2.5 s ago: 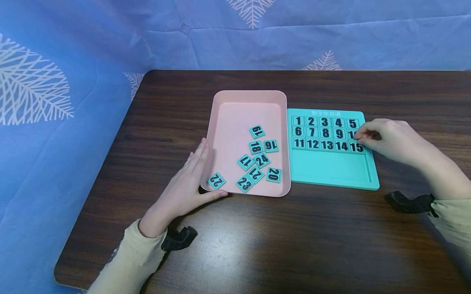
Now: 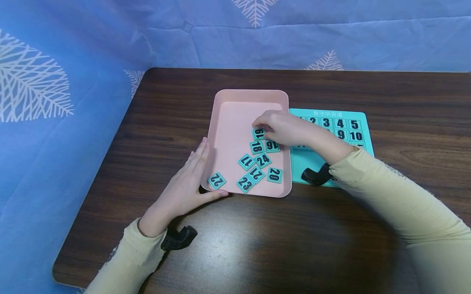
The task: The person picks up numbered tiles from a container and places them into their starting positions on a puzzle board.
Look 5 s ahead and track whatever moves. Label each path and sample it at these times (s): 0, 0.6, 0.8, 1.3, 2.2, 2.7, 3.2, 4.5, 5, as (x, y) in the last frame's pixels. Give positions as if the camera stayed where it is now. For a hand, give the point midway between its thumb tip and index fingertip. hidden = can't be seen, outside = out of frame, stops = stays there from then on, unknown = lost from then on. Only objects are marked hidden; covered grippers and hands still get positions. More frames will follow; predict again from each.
teal number 16 tile: (272, 146) (272, 146) (272, 146) (272, 146) (268, 142) (283, 139) (306, 135) (301, 156) (302, 157)
right hand: (264, 131) (265, 134) (269, 136) (275, 148) (275, 140) (285, 137) (314, 135) (309, 157) (310, 160)

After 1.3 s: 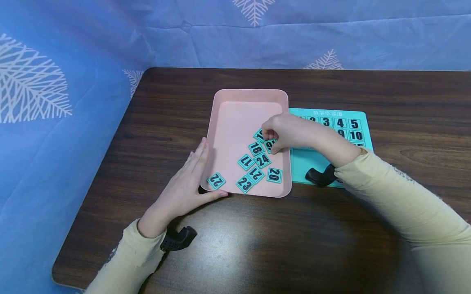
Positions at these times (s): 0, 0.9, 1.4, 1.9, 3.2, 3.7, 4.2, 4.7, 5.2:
teal number 16 tile: (272, 146) (267, 142) (282, 139) (306, 135) (301, 156) stops
right hand: (275, 148) (275, 140) (285, 137) (314, 135) (309, 157) stops

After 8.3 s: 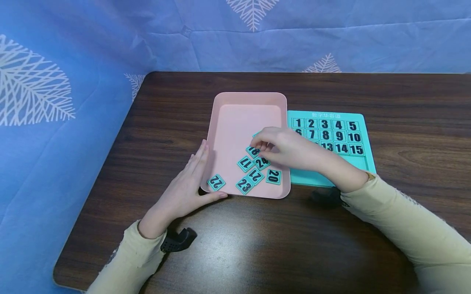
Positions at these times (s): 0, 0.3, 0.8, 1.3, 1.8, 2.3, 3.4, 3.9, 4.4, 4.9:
teal number 17 tile: (246, 164) (246, 164) (246, 164) (249, 164) (256, 160) (279, 149) (317, 157) stops
right hand: (261, 151) (251, 158) (248, 165) (251, 164) (265, 157) (287, 146) (327, 151) (325, 155) stops

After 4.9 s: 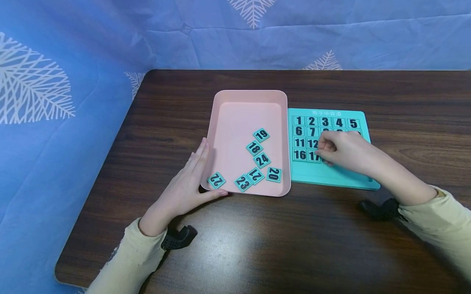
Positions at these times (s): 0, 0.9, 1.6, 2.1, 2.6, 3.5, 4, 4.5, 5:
teal number 18 tile: (255, 148) (255, 148) (254, 148) (253, 149) (254, 149) (309, 140) (328, 151) (331, 157) (329, 157)
right hand: (323, 152) (270, 140) (259, 151) (258, 150) (259, 150) (313, 142) (333, 153) (336, 159) (335, 159)

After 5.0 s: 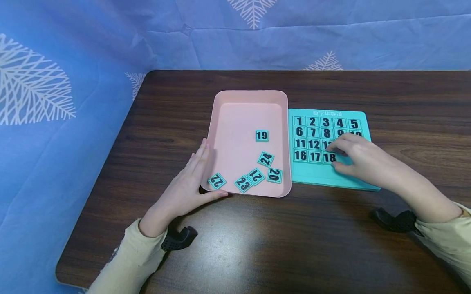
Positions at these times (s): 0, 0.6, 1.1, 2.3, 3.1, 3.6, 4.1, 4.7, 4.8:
teal number 19 tile: (262, 136) (262, 136) (262, 136) (262, 136) (264, 139) (284, 142) (322, 146) (345, 155) (346, 156)
right hand: (335, 160) (335, 159) (314, 146) (268, 136) (271, 137) (291, 143) (331, 148) (353, 156) (354, 157)

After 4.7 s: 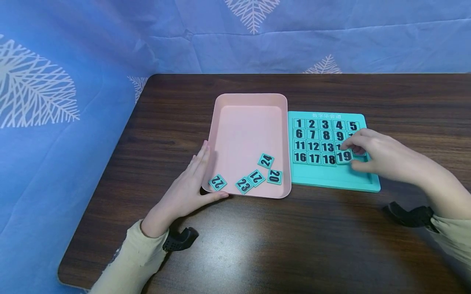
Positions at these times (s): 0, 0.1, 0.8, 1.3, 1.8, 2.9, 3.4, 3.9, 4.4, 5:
right hand: (352, 157) (353, 158) (352, 160) (352, 160) (351, 161) (318, 152) (291, 156) (278, 175) (277, 180) (273, 175)

